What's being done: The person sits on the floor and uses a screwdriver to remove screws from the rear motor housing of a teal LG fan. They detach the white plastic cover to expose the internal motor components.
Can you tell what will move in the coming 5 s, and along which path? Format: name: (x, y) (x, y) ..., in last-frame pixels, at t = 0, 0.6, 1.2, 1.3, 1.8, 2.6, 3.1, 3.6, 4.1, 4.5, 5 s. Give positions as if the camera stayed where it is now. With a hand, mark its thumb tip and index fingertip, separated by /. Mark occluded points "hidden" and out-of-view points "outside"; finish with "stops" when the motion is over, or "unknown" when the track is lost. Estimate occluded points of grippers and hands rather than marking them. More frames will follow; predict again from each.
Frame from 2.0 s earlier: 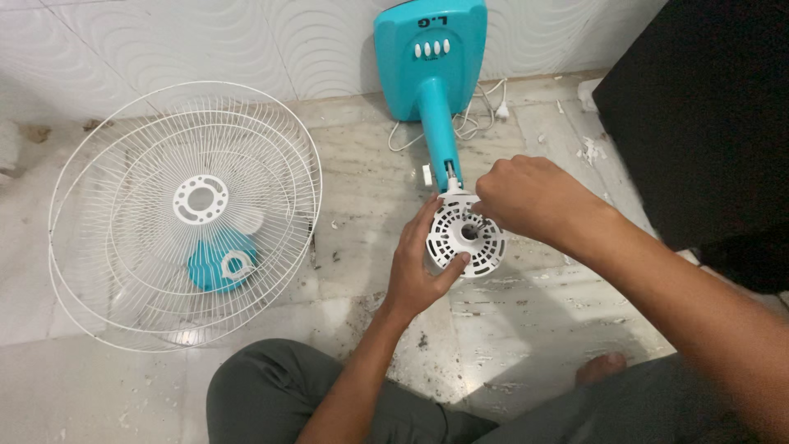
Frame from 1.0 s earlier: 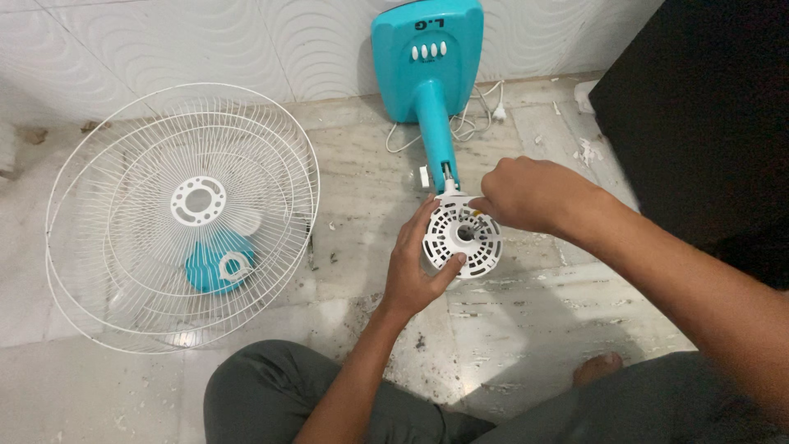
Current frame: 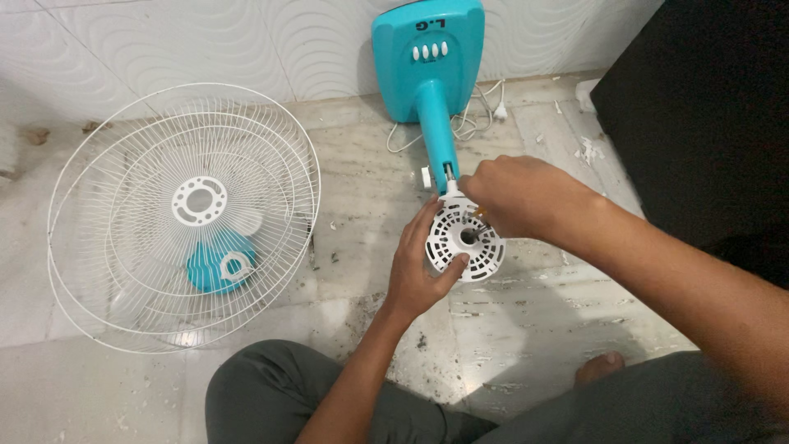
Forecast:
yellow-handled screwdriver: (481, 211) (484, 211) (485, 210) (495, 207) (495, 202) (487, 215) (497, 202) (487, 213) (491, 207) (481, 214) (486, 216)
right hand: (492, 220)/(484, 199) (491, 214)/(506, 207) (475, 212)/(473, 188) (488, 188)/(505, 191) (489, 214)/(488, 203) (488, 206)/(515, 218) (486, 212)/(498, 204) (473, 206)/(500, 189) (489, 208)/(506, 210) (487, 219)/(483, 210) (489, 210)/(520, 229)

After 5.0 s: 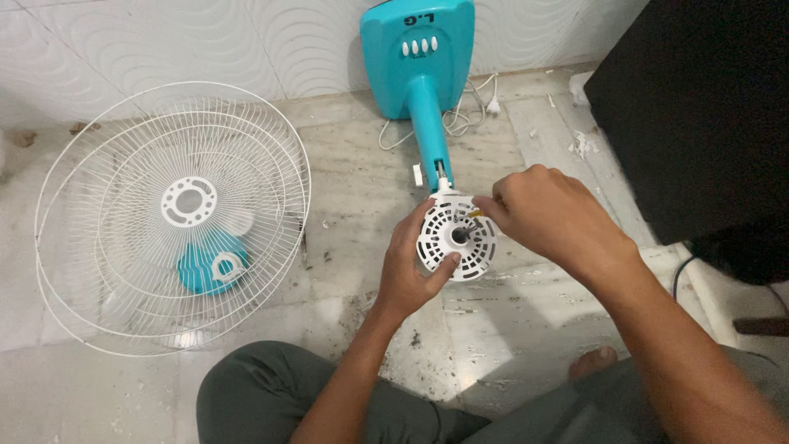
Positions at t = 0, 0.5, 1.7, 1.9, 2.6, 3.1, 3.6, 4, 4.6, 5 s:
yellow-handled screwdriver: (477, 213) (482, 210) (498, 223) (500, 227) (500, 224) (496, 226) (499, 232) (487, 225) (498, 229) (504, 222)
left hand: (459, 256)/(429, 200) (459, 256)/(430, 199) (455, 252)/(440, 206) (454, 254)/(448, 213) stops
right hand: (480, 207)/(511, 226) (503, 210)/(483, 202) (501, 233)/(490, 213) (502, 240)/(496, 223) (501, 240)/(489, 223) (497, 237)/(488, 224) (490, 243)/(487, 233) (507, 232)/(493, 226) (497, 239)/(490, 225) (486, 224)/(491, 216)

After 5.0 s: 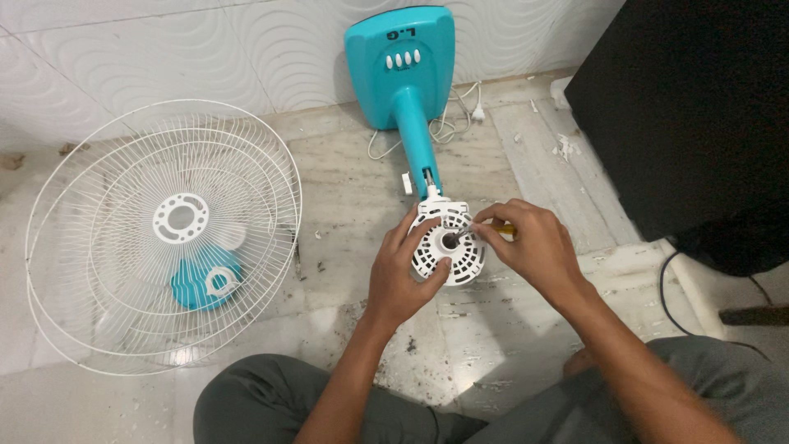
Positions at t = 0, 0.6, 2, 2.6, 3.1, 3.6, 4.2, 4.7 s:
right hand: (475, 230)/(479, 222) (475, 228)/(483, 225) (474, 231)/(484, 231) stops

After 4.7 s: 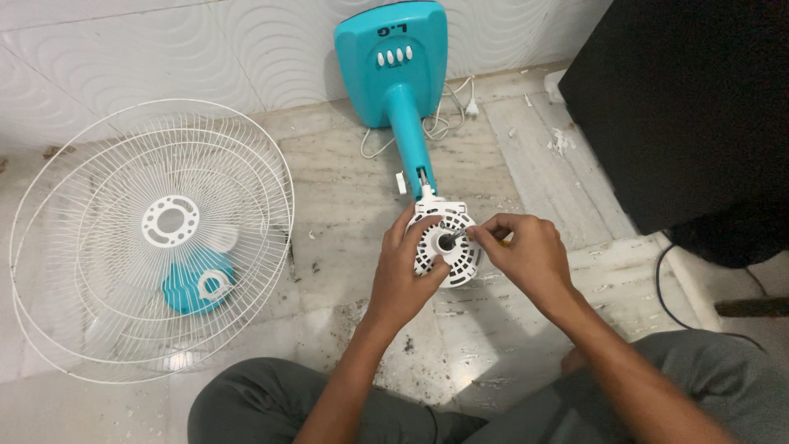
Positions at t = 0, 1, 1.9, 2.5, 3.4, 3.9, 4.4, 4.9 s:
yellow-handled screwdriver: (487, 236) (480, 236) (482, 223) (484, 223) (455, 227) (458, 226) (461, 220) (492, 220)
left hand: (440, 264)/(437, 220) (440, 261)/(440, 226) (422, 233)/(437, 219) (420, 225)/(434, 216) (321, 257)/(320, 258) (314, 260)/(311, 258) (362, 250)/(362, 241) (478, 279)/(406, 225)
right hand: (470, 232)/(479, 233) (470, 233)/(476, 235) (482, 222)/(495, 229) (481, 218)/(495, 225) (462, 225)/(466, 226) (466, 223)/(467, 229) (467, 215)/(472, 224) (466, 215)/(479, 205)

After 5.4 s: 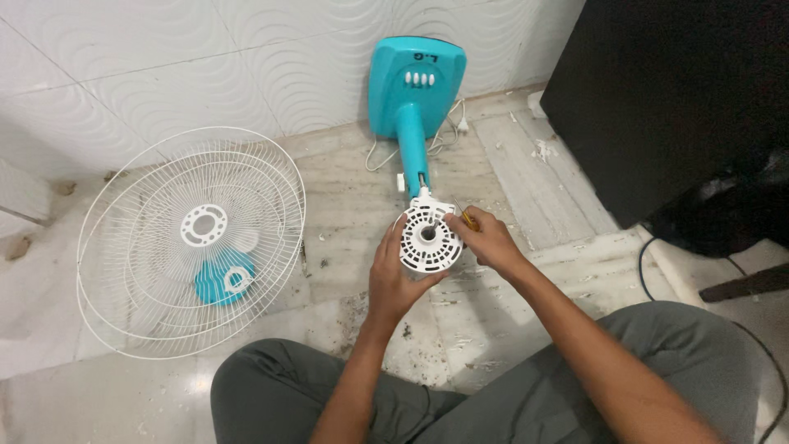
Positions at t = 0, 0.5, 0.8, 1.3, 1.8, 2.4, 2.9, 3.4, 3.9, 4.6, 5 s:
teal table fan with white motor housing: (414, 154) (474, 156) (470, 157) stops
yellow-handled screwdriver: (467, 220) (465, 242) (447, 243) (439, 241) (428, 260) (422, 254) (421, 246) (427, 249) (431, 249) (432, 249) (424, 257)
left hand: (448, 274)/(404, 216) (437, 284)/(397, 214) (432, 270)/(369, 209) (409, 253)/(363, 196) (412, 253)/(379, 209) (410, 253)/(376, 213) stops
right hand: (448, 217)/(461, 235) (449, 235)/(454, 253) (433, 233)/(437, 250) (444, 246)/(445, 246) (424, 271)/(428, 256) (418, 261)/(422, 254) (418, 254)/(421, 246) (425, 260)/(424, 246) (430, 260)/(428, 248) (435, 261)/(433, 248) (419, 267)/(423, 252)

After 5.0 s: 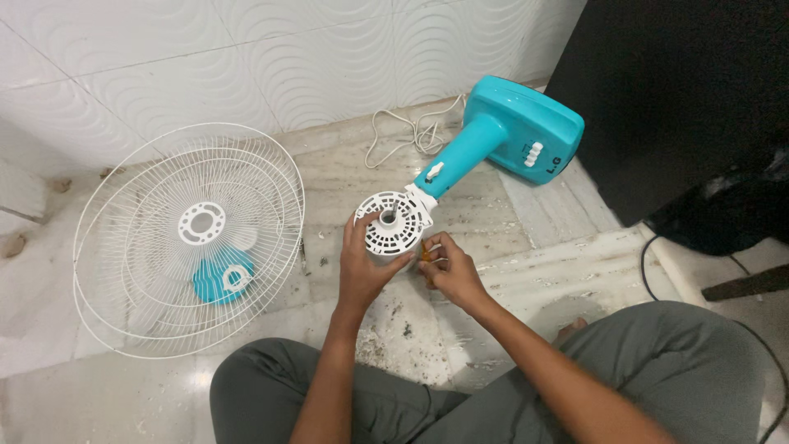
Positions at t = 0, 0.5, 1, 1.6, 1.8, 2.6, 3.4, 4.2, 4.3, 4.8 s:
yellow-handled screwdriver: (427, 255) (437, 258) (426, 263) (414, 269) (418, 274) (416, 257) (424, 277) stops
left hand: (411, 254)/(380, 214) (394, 265)/(350, 196) (422, 256)/(377, 207) (407, 261)/(375, 206) stops
right hand: (421, 265)/(425, 250) (432, 262)/(433, 250) (421, 268)/(429, 262) (411, 281)/(417, 273) (409, 279)/(418, 274) (407, 263)/(415, 256) (412, 270)/(418, 268) stops

